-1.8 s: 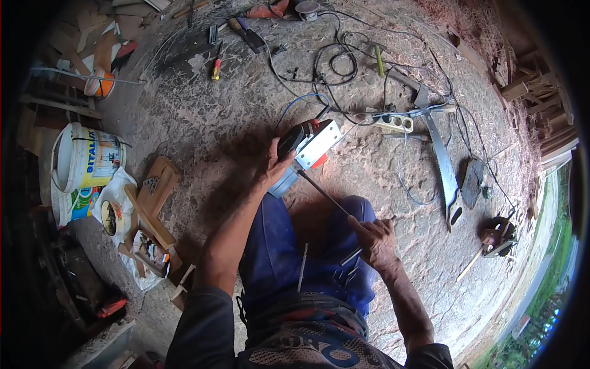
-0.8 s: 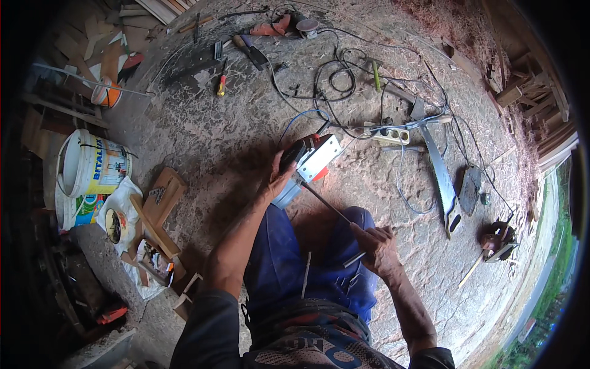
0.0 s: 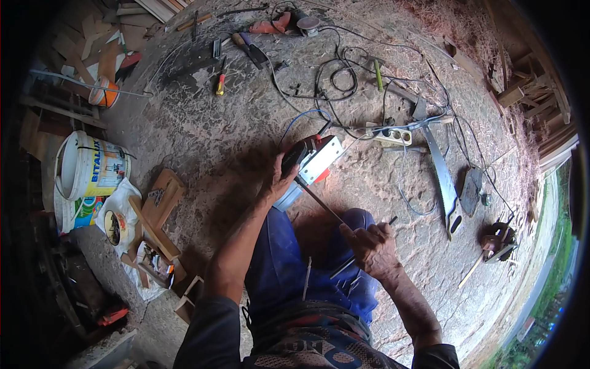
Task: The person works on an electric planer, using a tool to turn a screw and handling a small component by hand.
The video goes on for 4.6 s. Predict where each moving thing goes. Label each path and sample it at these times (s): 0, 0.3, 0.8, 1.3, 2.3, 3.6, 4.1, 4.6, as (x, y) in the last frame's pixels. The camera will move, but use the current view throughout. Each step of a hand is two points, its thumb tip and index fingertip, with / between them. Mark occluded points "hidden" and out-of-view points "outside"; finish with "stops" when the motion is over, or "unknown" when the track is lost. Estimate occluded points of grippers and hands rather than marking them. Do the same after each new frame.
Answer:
red electric planer with metal sole: (309, 168) (310, 168) (305, 167) (315, 163) (308, 162) (392, 254) (383, 257) (353, 255)
metal T-handle socket wrench: (336, 215) (336, 214) (394, 239) (413, 232) (195, 217) stops
left hand: (297, 167)/(286, 152) (299, 167)/(286, 153) (300, 167)/(284, 151) (313, 165)/(290, 146) (304, 159)/(297, 152) (359, 285)/(371, 248) (348, 281)/(362, 242) (293, 275)/(314, 240)
right hand: (359, 244)/(345, 225) (357, 245)/(350, 225) (405, 273)/(403, 258) (418, 269)/(413, 262) (271, 189)/(269, 172) (432, 217)/(414, 199) (427, 223)/(409, 209) (399, 222)/(380, 208)

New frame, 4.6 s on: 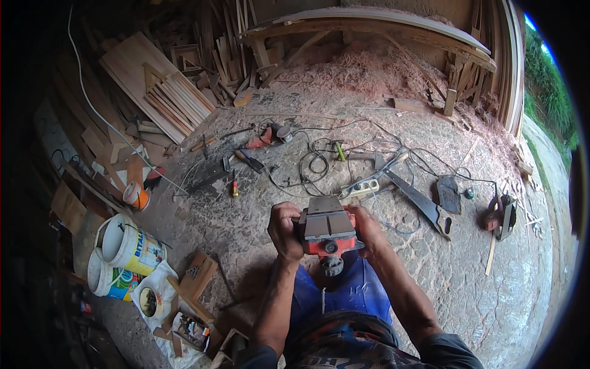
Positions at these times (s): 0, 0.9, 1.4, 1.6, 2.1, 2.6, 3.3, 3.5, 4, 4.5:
red electric planer with metal sole: (328, 230) (335, 248) (356, 263) (354, 262) (348, 260) (341, 258) (329, 255) (323, 255) (311, 256) (314, 269)
left hand: (285, 220)/(298, 216) (303, 232)/(310, 235) (330, 245)/(335, 248) (328, 244)/(332, 247) (322, 244)/(326, 247) (314, 243)/(317, 244) (300, 242)/(305, 245) (292, 242)/(299, 241) (279, 245)/(285, 241) (284, 259)/(289, 256)
right hand: (353, 208)/(344, 210) (358, 231)/(352, 232) (367, 255)/(367, 249) (361, 266)/(367, 249) (363, 255)/(363, 247) (356, 249)/(355, 243) (349, 241)/(347, 239) (344, 239)/(341, 239) (332, 238)/(328, 239) (333, 252)/(328, 252)

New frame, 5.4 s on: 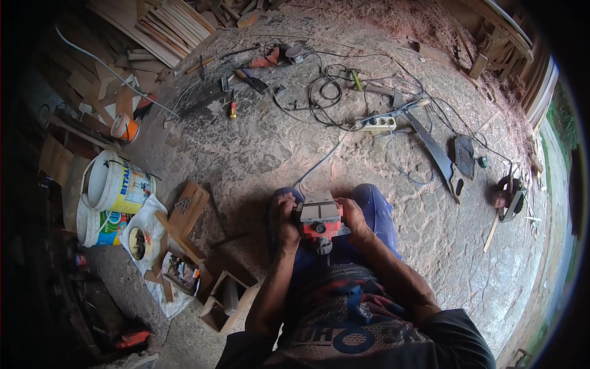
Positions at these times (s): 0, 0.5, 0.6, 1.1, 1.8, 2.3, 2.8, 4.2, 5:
right hand: (333, 231)/(334, 201) (336, 210)/(334, 202) (338, 204)/(332, 200) (336, 202)/(331, 197) (335, 217)/(332, 200) (338, 205)/(333, 201) (335, 230)/(335, 200) (335, 202)/(331, 199) (329, 212)/(331, 199)

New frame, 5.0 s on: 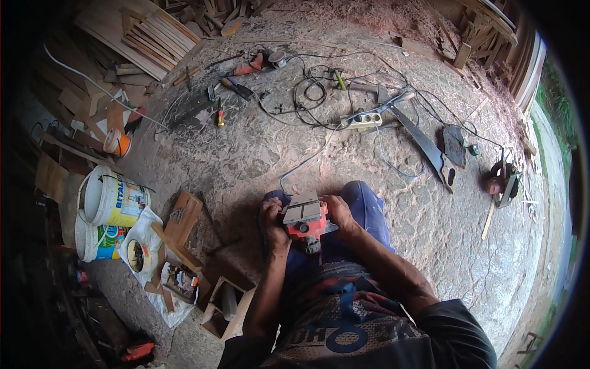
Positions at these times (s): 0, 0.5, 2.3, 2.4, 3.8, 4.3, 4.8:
red electric planer with metal sole: (305, 218) (319, 204) (356, 191) (354, 191) (331, 195) (305, 171) (300, 173)
left hand: (275, 207)/(276, 209) (290, 188)/(292, 190) (334, 173)/(351, 178) (333, 173)/(350, 178) (312, 179)/(331, 182) (295, 173)/(283, 159) (305, 180)/(286, 166)
right hand: (319, 212)/(321, 198) (335, 194)/(336, 187) (381, 161)/(364, 159) (379, 161)/(363, 159) (354, 160)/(346, 156) (333, 176)/(322, 185) (328, 182)/(319, 194)

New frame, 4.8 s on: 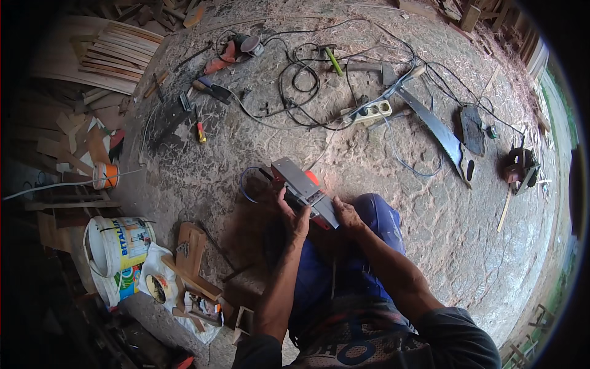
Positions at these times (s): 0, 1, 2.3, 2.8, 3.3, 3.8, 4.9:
metal T-handle socket wrench: (224, 255) (221, 250) (333, 166) (351, 175) (354, 171) (357, 162) (357, 165)
left hand: (309, 204)/(285, 188) (235, 262)/(220, 263) (311, 204)/(282, 191) (311, 206)/(282, 189) (308, 204)/(282, 188) (310, 203)/(282, 186) (307, 208)/(282, 189)
right hand: (336, 197)/(327, 207) (349, 204)/(350, 195) (384, 136)/(391, 140) (375, 129)/(386, 152) (376, 127)/(381, 148) (373, 124)/(378, 127) (375, 140)/(369, 137)

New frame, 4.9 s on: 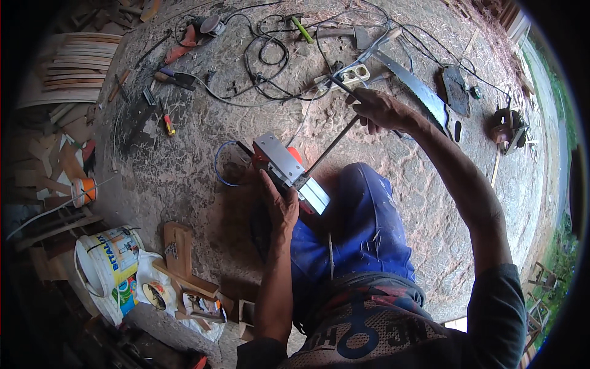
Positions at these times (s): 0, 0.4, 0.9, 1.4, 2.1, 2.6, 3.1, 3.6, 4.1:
red electric planer with metal sole: (288, 173) (288, 173) (287, 173) (288, 171) (285, 173) (276, 169) stops
metal T-handle socket wrench: (340, 136) (344, 141) (342, 140) (341, 140) (342, 140) (324, 128) (308, 126) (313, 129) (320, 131)
left hand: (291, 188)/(261, 172) (291, 187)/(262, 171) (291, 187)/(263, 171) (290, 186)/(263, 171) (290, 186)/(261, 174) (270, 162)/(237, 157) (269, 161)/(240, 150) (273, 177)/(243, 169) (274, 180)/(244, 170)
right hand: (356, 107)/(349, 104) (363, 105)/(363, 111) (361, 109)/(358, 111) (361, 108)/(361, 115) (362, 109)/(367, 107) (340, 93)/(347, 93) (313, 90)/(316, 83) (320, 98)/(318, 99) (331, 95)/(335, 100)

